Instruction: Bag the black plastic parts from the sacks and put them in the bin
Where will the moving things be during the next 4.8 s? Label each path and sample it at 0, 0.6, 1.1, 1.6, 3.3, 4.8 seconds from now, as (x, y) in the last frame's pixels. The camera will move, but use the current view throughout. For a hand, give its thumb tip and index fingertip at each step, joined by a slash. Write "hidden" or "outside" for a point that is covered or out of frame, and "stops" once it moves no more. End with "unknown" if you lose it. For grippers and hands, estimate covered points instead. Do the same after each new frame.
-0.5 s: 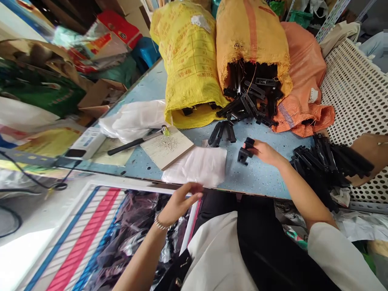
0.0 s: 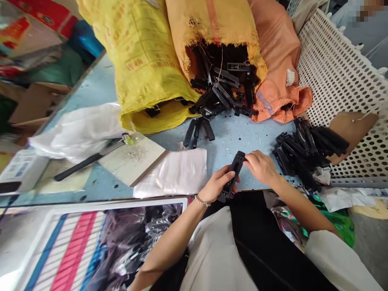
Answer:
black plastic part: (233, 175) (216, 152) (230, 163) (249, 170) stops
black plastic part: hidden hidden (241, 110) (235, 119) (224, 158) (233, 173)
left hand: (236, 172)/(238, 172) (228, 159)/(225, 159) (229, 164)/(226, 156) (227, 152)/(228, 148) (230, 162)/(220, 146) (231, 163)/(228, 153)
right hand: (244, 161)/(246, 162) (231, 166)/(232, 172) (246, 118)/(247, 116) (246, 132)/(246, 134) (229, 154)/(234, 156) (235, 123)/(240, 119)

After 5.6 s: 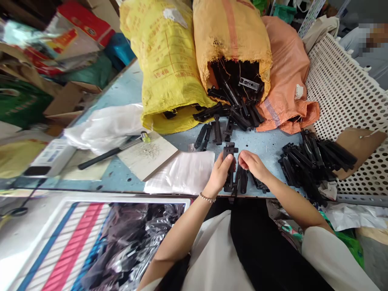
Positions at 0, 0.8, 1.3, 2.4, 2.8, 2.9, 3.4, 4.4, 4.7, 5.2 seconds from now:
black plastic part: (229, 166) (242, 169) stops
black plastic part: (229, 129) (218, 159) (224, 141) (235, 173) stops
black plastic part: hidden hidden hidden (251, 116) (252, 131) (249, 145) (242, 165) (232, 184) (232, 180) (236, 181)
left hand: (232, 154)/(233, 160) (222, 158)/(214, 151) (229, 152)/(218, 140) (223, 165)/(223, 158) (228, 163)/(226, 153) (233, 159)/(232, 150) (247, 166)/(244, 162) (239, 168)/(240, 178) (239, 171)/(237, 179) (243, 171)/(243, 178)
right hand: (240, 158)/(239, 167) (231, 147)/(228, 154) (235, 151)/(235, 150) (248, 126)/(250, 123) (258, 132)/(255, 139) (255, 147)/(253, 155) (248, 148)/(247, 155) (238, 168)/(246, 169) (239, 164)/(243, 166) (242, 166)/(246, 170)

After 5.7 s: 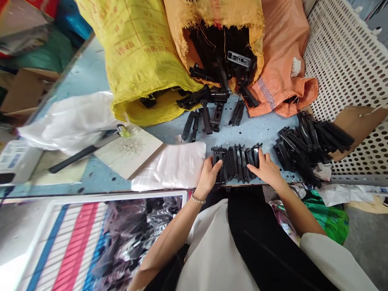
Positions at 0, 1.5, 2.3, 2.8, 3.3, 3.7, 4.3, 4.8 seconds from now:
black plastic part: (231, 162) (231, 162) (231, 162) (231, 162) (216, 166) (224, 159) (198, 170) (161, 191)
black plastic part: (219, 164) (210, 166) (200, 169) hidden hidden hidden hidden hidden
small clear plastic bag: hidden (187, 166) (181, 164) (163, 198) (147, 231) hidden hidden hidden
small clear plastic bag: hidden hidden hidden hidden hidden (190, 162) (185, 166) (176, 181)
left hand: (220, 159)/(219, 157) (184, 165)/(183, 165) (183, 179)/(188, 161) unknown
right hand: (250, 164)/(260, 149) (224, 168)/(216, 183) (210, 166)/(206, 182) (214, 184)/(211, 174) (228, 171)/(229, 165) (232, 163)/(233, 164) (211, 171)/(208, 177) (208, 189)/(204, 183)

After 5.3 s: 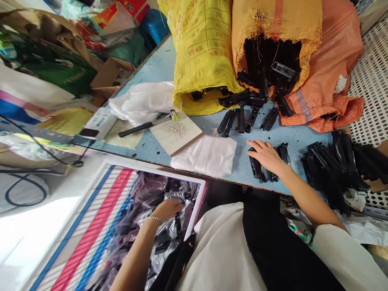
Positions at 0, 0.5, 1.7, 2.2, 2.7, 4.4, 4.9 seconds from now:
black plastic part: (284, 154) (284, 154) (284, 154) (284, 154) (284, 154) (282, 152) (264, 163)
black plastic part: (276, 156) (276, 156) (276, 156) (262, 167) (260, 160) hidden hidden
black plastic part: (257, 164) (256, 163) (177, 215) hidden hidden hidden hidden
small clear plastic bag: hidden (223, 157) (176, 204) hidden hidden hidden hidden
right hand: (258, 155)/(250, 155) (263, 169)/(261, 169) (260, 169)/(257, 162) (269, 172)/(271, 169) (262, 174)/(261, 175) (278, 158)/(280, 152) (274, 172)/(264, 170)

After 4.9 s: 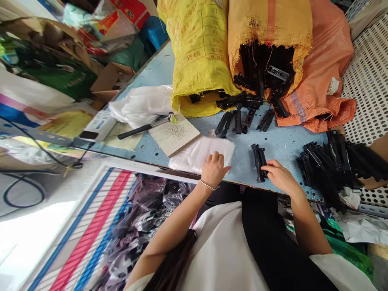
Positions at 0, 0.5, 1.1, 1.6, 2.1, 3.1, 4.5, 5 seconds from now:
black plastic part: (259, 162) (253, 163) (230, 161) hidden hidden hidden hidden hidden
black plastic part: (266, 120) (266, 120) (266, 120) (266, 120) (263, 133) (254, 157) (282, 165) (282, 165)
black plastic part: hidden hidden hidden hidden hidden hidden (259, 144) (256, 166)
small clear plastic bag: (217, 154) (220, 159) (229, 158) hidden hidden hidden hidden hidden
left hand: (223, 164)/(221, 164) (220, 157)/(217, 159) (238, 187)/(249, 172) unknown
right hand: (269, 172)/(261, 170) (255, 171)/(252, 173) (235, 171)/(236, 173) (255, 143)/(254, 139) (261, 145)/(257, 139) (247, 185)/(253, 184) (264, 150)/(262, 153) (251, 116)/(255, 118)

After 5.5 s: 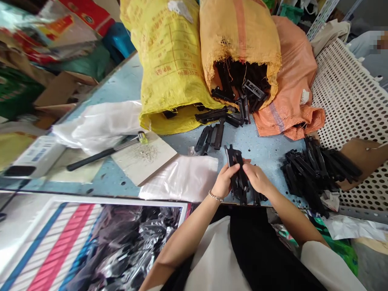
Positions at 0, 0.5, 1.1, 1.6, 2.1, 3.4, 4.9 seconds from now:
black plastic part: (235, 171) (236, 173) (235, 180) (243, 191) stops
black plastic part: (218, 135) (218, 135) (218, 135) (222, 163) (231, 177) (237, 186) (237, 186)
black plastic part: (204, 139) (204, 139) (204, 139) (204, 139) (204, 139) (222, 169) (225, 203)
left hand: (240, 162)/(245, 160) (241, 176)/(233, 160) (233, 171)/(233, 168) (215, 157)/(227, 153) (236, 169)/(236, 173) (222, 167)/(225, 164) (224, 183)/(228, 197)
right hand: (243, 164)/(240, 173) (243, 161)/(245, 164) (224, 151)/(227, 155) (230, 164)/(229, 175) (242, 166)/(243, 167) (237, 173)/(231, 166) (244, 198)/(239, 193)

